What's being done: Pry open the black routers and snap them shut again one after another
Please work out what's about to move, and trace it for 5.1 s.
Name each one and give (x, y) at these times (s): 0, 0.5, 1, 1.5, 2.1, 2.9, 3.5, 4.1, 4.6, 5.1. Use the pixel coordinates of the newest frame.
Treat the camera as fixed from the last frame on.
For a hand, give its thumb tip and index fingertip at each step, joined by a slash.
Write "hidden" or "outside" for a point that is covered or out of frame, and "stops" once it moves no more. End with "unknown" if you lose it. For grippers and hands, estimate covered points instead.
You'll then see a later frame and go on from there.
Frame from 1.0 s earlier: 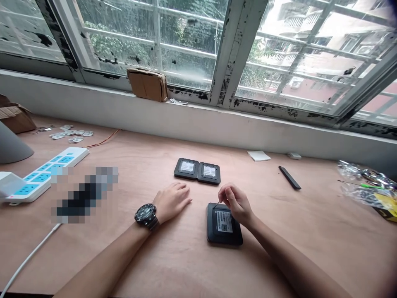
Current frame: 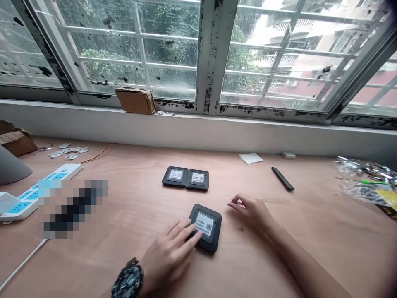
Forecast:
black router with white label: (204, 228) (181, 226) (145, 187) (163, 175) (177, 177) stops
black router with white label: (175, 176) (175, 176) (175, 176) (184, 178) (199, 180) stops
black router with white label: (197, 180) (197, 180) (198, 180) (205, 214) (206, 221) (210, 228) stops
small red-handled screwdriver: (236, 203) (237, 207) (241, 206) (241, 206) (236, 205) (236, 199) (222, 204) (221, 204) (226, 201) (202, 203)
left hand: (189, 251)/(205, 232) (191, 250)/(198, 222) (158, 197)/(157, 176) (174, 190)/(176, 174) (199, 210)/(199, 195) (201, 234)/(205, 210) (200, 241)/(201, 205) (195, 252)/(199, 205) (188, 252)/(192, 217) (182, 234)/(185, 222)
right hand: (231, 205)/(234, 207) (230, 208)/(229, 209) (198, 196)/(196, 181) (211, 239)/(201, 219) (234, 202)/(232, 204) (232, 200)/(230, 197) (228, 199)/(227, 197) (228, 197)/(221, 195) (233, 195)/(224, 194) (205, 198)/(198, 200)

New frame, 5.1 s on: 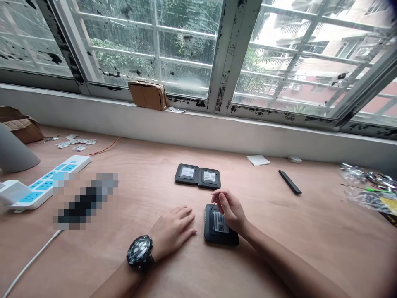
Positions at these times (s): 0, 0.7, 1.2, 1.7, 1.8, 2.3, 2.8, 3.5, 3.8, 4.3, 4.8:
small red-handled screwdriver: (216, 201) (246, 189) (241, 199) (245, 199) stops
left hand: (195, 230)/(197, 219) (192, 225)/(193, 225) (215, 258)/(212, 202) (213, 243)/(212, 198) (212, 243)/(212, 198) (212, 243)/(211, 197) (211, 244)/(211, 198) stops
right hand: (221, 196)/(213, 198) (254, 186)/(248, 183) (238, 202)/(233, 200) (224, 211)/(226, 207) (223, 211)/(226, 207) (216, 204)/(225, 205) (213, 203)/(224, 205) (214, 203)/(222, 205) (213, 203)/(222, 205) (212, 204)/(223, 208) (217, 208)/(225, 206)

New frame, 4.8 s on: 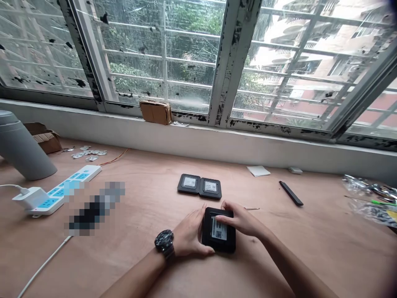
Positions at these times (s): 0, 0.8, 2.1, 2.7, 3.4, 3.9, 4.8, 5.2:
black router with white label: (218, 231) (198, 227) (219, 234) stops
left hand: (213, 256)/(214, 205) (193, 243)/(191, 210) (197, 241)/(200, 205) (189, 223)/(192, 204) (190, 222)/(192, 206) (189, 221)/(192, 206) (190, 228)/(192, 206) (192, 235)/(194, 208)
right hand: (218, 216)/(226, 215) (251, 232)/(244, 235) (264, 225)/(250, 198) (206, 249)/(203, 212) (206, 249)/(203, 215) (205, 250)/(203, 214) (216, 258)/(212, 212) (218, 251)/(212, 217)

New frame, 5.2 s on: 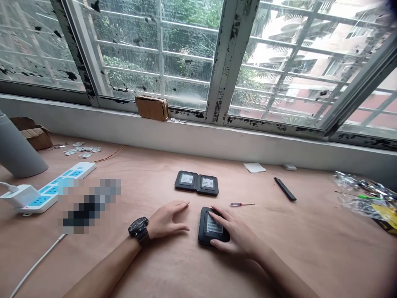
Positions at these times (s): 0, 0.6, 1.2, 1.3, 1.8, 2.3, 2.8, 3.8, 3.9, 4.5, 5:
left hand: (189, 230)/(191, 204) (189, 228)/(191, 205) (189, 226)/(191, 204) (189, 226)/(191, 204) (189, 225)/(191, 205) (189, 226)/(192, 205) (198, 248)/(202, 214) (197, 243)/(211, 240) (197, 243)/(211, 240) (195, 236)/(201, 220) (205, 249)/(206, 214)
right hand: (215, 244)/(209, 213) (215, 244)/(208, 212) (219, 244)/(207, 210) (219, 242)/(208, 207) (217, 246)/(206, 212) (218, 246)/(207, 214) (217, 245)/(207, 213) (223, 243)/(217, 213) (222, 243)/(216, 213) (235, 215)/(227, 204) (247, 197)/(243, 192)

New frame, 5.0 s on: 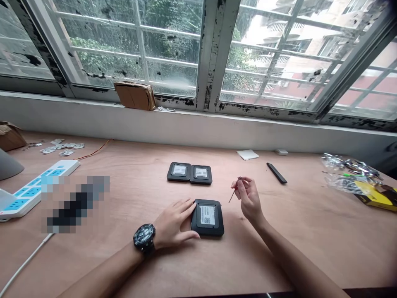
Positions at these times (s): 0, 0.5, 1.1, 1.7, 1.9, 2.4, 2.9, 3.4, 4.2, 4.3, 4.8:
black router with white label: (207, 218) (208, 218) (208, 217) (207, 218) (207, 218) (207, 218) (207, 218) (199, 218) (190, 214) (179, 211) (150, 181)
small red-handled screwdriver: (235, 189) (222, 195) (221, 195) (201, 193) (201, 194) (203, 194) (202, 192) (238, 190) (233, 194) (235, 191) (241, 191)
left hand: (198, 238)/(199, 204) (192, 228)/(196, 203) (191, 226)/(196, 204) (185, 216)/(189, 212) (185, 216)/(189, 213) (185, 215)/(189, 212) (185, 216)/(191, 212) (187, 234)/(197, 225) (200, 234)/(205, 207) (188, 226)/(195, 204) (160, 191)/(162, 180)
right hand: (238, 184)/(235, 180) (228, 191)/(223, 186) (223, 192)/(224, 192) (207, 187)/(203, 187) (209, 186)/(202, 189) (210, 184)/(204, 189) (206, 188)/(207, 188) (232, 190)/(235, 190) (228, 195)/(227, 197) (230, 193)/(229, 194) (205, 189)/(201, 178)

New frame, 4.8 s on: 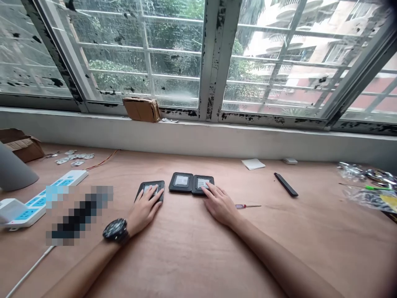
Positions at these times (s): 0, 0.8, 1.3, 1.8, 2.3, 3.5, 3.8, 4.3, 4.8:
black router with white label: (181, 182) (198, 182) stops
black router with white label: (203, 185) (211, 222) (210, 222) (213, 229) (216, 231) (216, 231) (217, 231) (209, 232) (209, 232)
black router with white label: (151, 193) (176, 179) stops
small red-handled screwdriver: (246, 206) (246, 206) (239, 204) (239, 205) (241, 201) (227, 205) (225, 206) (224, 204) (200, 207)
left hand: (160, 203)/(164, 191) (185, 191)/(191, 183) (202, 239)/(202, 205) (196, 219)/(197, 197) (183, 210)/(196, 202) (206, 261)/(208, 212) (207, 261)/(208, 212) (194, 262)/(198, 213) (188, 254)/(192, 213)
right hand: (207, 202)/(202, 190) (231, 209)/(226, 205) (236, 208)/(234, 203) (232, 204)/(233, 205) (241, 197)/(241, 195) (233, 199)/(226, 199) (228, 200)/(225, 203) (234, 196)/(231, 197) (203, 204)/(198, 203)

